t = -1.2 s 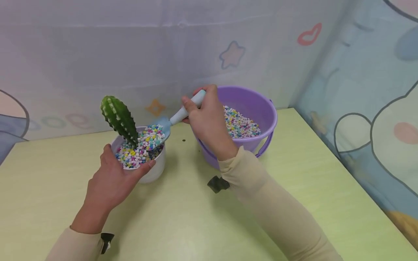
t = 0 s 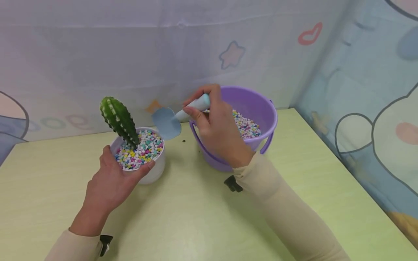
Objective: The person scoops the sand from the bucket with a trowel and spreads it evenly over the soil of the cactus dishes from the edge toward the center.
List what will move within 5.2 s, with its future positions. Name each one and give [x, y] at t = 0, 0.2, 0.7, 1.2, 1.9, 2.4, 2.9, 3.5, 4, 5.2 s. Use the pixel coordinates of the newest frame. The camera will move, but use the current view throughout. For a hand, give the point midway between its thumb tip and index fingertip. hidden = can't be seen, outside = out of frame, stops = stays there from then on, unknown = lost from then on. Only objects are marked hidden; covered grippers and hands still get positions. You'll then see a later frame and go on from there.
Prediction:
light blue plastic trowel: [182, 115] [202, 100] [260, 97] [261, 110] [259, 111] [259, 112] [256, 105] [250, 109] stops
right hand: [192, 103] [218, 88] [263, 85] [268, 93] [264, 94] [263, 94] [261, 91] [256, 94] stops

